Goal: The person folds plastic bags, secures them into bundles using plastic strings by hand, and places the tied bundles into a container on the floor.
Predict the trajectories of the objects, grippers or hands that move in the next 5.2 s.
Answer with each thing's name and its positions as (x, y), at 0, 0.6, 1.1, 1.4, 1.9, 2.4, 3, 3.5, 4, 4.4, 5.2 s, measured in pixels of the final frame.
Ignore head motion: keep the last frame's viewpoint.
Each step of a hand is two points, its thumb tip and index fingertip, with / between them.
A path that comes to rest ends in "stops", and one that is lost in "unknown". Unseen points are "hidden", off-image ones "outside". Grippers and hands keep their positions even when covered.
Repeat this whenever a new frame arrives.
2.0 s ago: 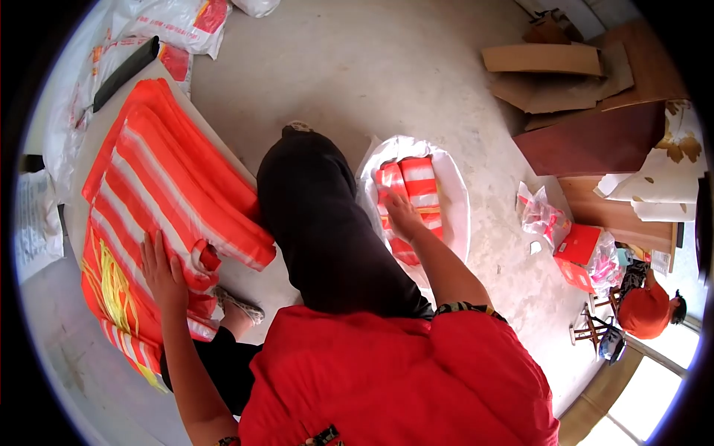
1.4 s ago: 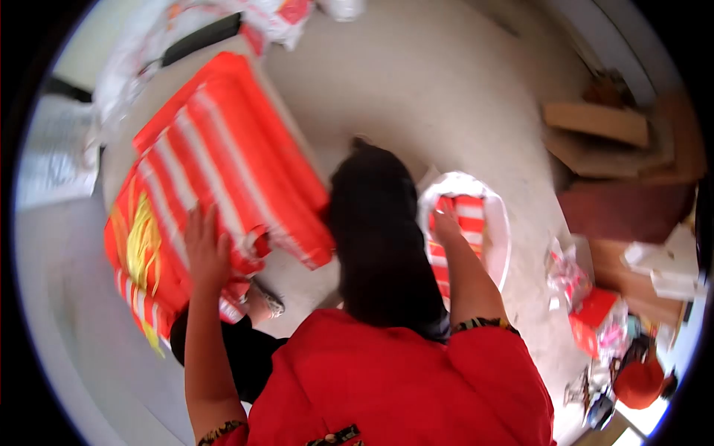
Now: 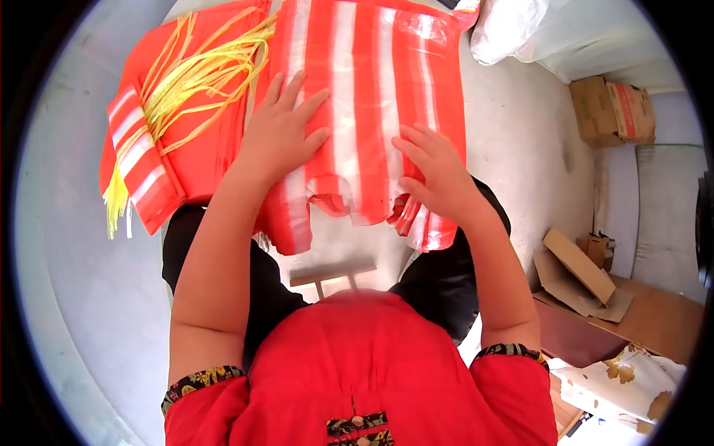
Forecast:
red and white striped plastic bags: (363, 111) (363, 111) (361, 110) (363, 112) (358, 110) (360, 106) (356, 117) (354, 115) (355, 83) (360, 86) (363, 95)
left hand: (323, 128)/(324, 90) (320, 128)/(319, 89) (352, 167)/(361, 161) (351, 147)/(354, 143) (249, 108)/(263, 99) (251, 114)/(261, 104) (274, 197)/(262, 136) (272, 199)/(284, 170) (280, 157)/(271, 144) (289, 138)/(285, 122) (347, 185)/(372, 171)
right hand: (409, 178)/(396, 141) (384, 197)/(375, 180) (389, 180)/(380, 152) (378, 165)/(374, 153) (401, 139)/(387, 139) (409, 136)/(394, 133) (365, 176)/(354, 166) (288, 251)/(267, 250) (378, 159)/(385, 134) (386, 165)/(385, 146) (390, 208)/(382, 200)

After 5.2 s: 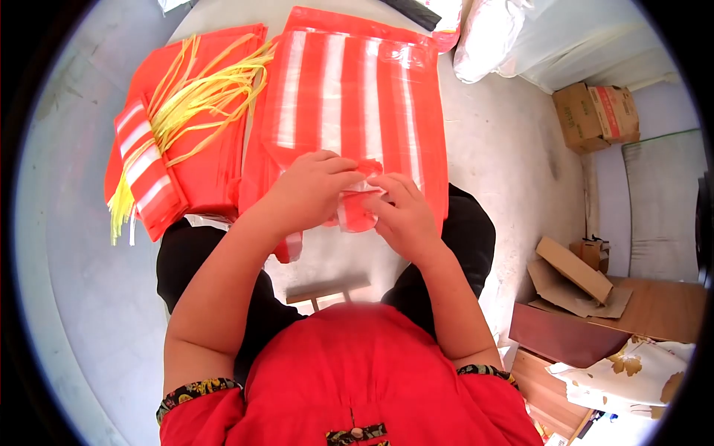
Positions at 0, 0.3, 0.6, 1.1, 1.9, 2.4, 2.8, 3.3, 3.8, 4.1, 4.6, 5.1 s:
red and white striped plastic bags: (349, 114) (348, 114) (351, 115) (355, 114) (347, 111) (347, 111) (347, 113) (351, 114) (348, 111) (338, 139) stops
left hand: (336, 193)/(358, 179) (338, 196)/(358, 177) (347, 176)/(351, 167) (346, 170)/(344, 168) (334, 209)/(349, 192) (339, 203)/(354, 193) (345, 190)/(350, 181) (345, 176)/(344, 165) (320, 172)/(328, 155) (292, 180)/(294, 155) (279, 170)/(278, 150) (279, 188)/(301, 160)
right hand: (376, 213)/(368, 204) (373, 195)/(366, 187) (444, 163)/(444, 145) (441, 170)/(452, 152) (388, 174)/(373, 161) (366, 169)/(363, 151) (379, 157)/(371, 147) (374, 195)/(365, 177) (386, 176)/(371, 161) (379, 164)/(385, 166) (374, 150)/(378, 139) (412, 182)/(392, 159)

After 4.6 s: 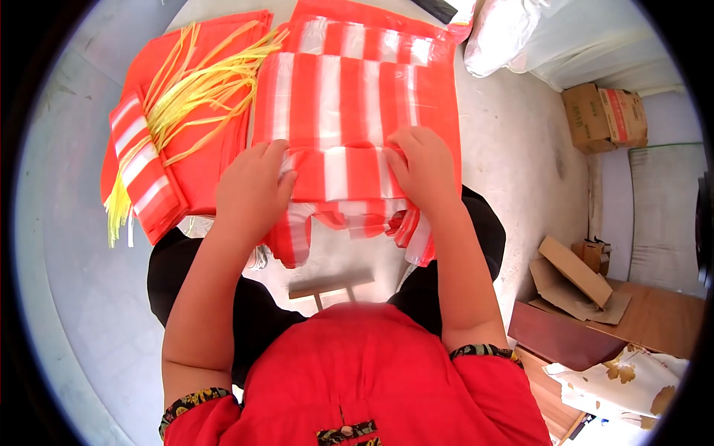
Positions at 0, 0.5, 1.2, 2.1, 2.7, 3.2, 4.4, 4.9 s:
red and white striped plastic bags: (344, 136) (350, 136) (361, 165) (364, 161) (365, 158) (373, 162) (366, 150) (365, 143)
left hand: (287, 173)/(285, 152) (286, 192)/(311, 163) (278, 153)/(271, 152) (297, 174)/(292, 148) (269, 193)/(297, 153) (266, 127)/(259, 103) (350, 189)/(333, 150) (375, 200)/(372, 129)
right hand: (389, 152)/(393, 141) (427, 188)/(407, 163) (449, 153)/(448, 147) (443, 174)/(447, 150) (449, 192)/(426, 155) (462, 149)/(467, 131) (422, 155)/(422, 128) (408, 152)/(413, 130)

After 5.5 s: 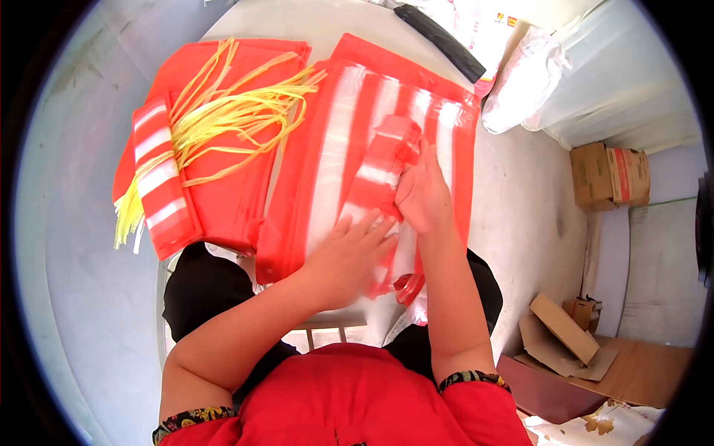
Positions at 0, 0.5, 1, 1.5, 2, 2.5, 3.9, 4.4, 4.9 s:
red and white striped plastic bags: (376, 195) (374, 195) (379, 207) (374, 206) (375, 204) (373, 203) (377, 210) (362, 211) (326, 214)
yellow plastic string: hidden hidden hidden hidden hidden hidden (207, 200) (316, 174) (346, 190)
left hand: (369, 270)/(392, 234) (362, 274)/(391, 242) (360, 274)/(386, 248) (355, 298)/(380, 257) unknown
right hand: (428, 153)/(406, 144) (409, 111)/(422, 98) (354, 204)/(357, 171) (357, 165)/(379, 127) (364, 144)/(378, 114) (401, 140)/(422, 112) (378, 208)/(422, 169) (360, 220)/(414, 163) (345, 210)/(377, 154)

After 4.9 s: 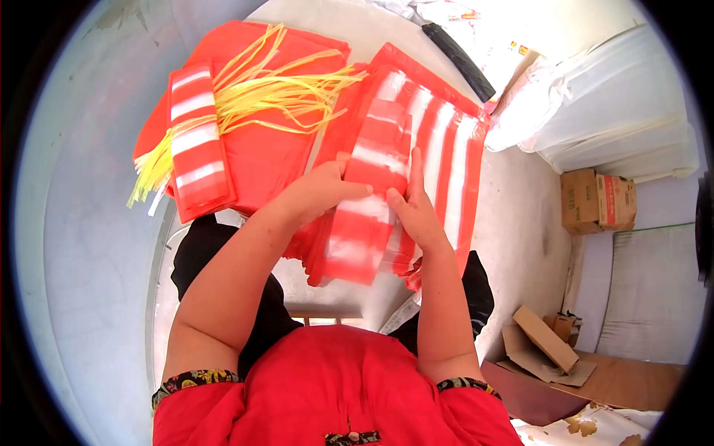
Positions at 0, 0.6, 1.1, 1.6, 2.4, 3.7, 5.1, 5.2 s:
yellow plastic string: (385, 175) (408, 195) (413, 197) (381, 158) (388, 175) (374, 173) (383, 163) (383, 165)
left hand: (372, 188)/(377, 178) (359, 186)/(343, 169) (354, 160)/(361, 160) (377, 164)/(374, 166) (378, 172)/(378, 165) (344, 162)/(331, 162) (377, 171)/(371, 171) (377, 167)/(369, 171)
right hand: (387, 190)/(414, 149) (420, 193)/(422, 191) (465, 197)/(445, 197) (383, 173)/(379, 162) (385, 182)/(381, 179) (396, 161)/(385, 175) (382, 177)/(380, 174) (381, 180)/(381, 173)

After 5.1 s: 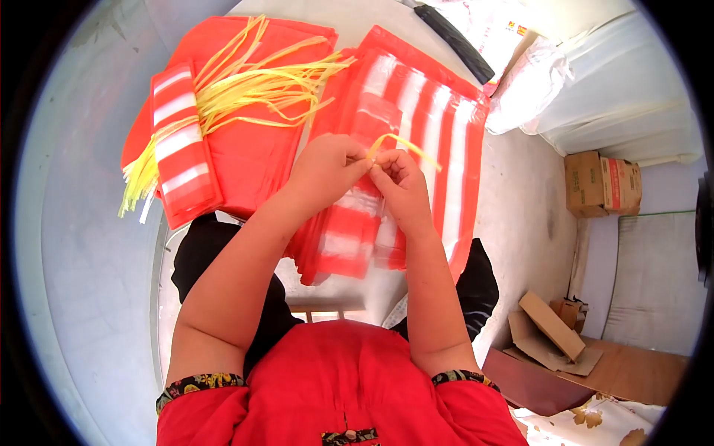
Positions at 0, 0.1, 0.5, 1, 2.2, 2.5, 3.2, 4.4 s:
red and white striped plastic bags: (359, 192) (359, 191) (357, 190) (358, 192) (340, 186) (355, 204) (392, 203) (494, 248)
yellow plastic string: (374, 154) (373, 155) (374, 158) (369, 165) (348, 167) (358, 180) (383, 177) (500, 232)
left hand: (367, 163)/(361, 163) (366, 158)/(358, 163) (359, 169)/(359, 164) (354, 167)/(351, 165) (330, 154)/(347, 154) (352, 195)/(361, 175) (372, 233)/(376, 205) (410, 220)/(412, 203)
right hand: (373, 169)/(371, 166) (372, 171)/(372, 164) (375, 167)/(370, 152) (370, 170)/(372, 154) (409, 178)/(403, 133) (381, 186)/(401, 156) (383, 185)/(389, 155) (496, 267)/(506, 238)

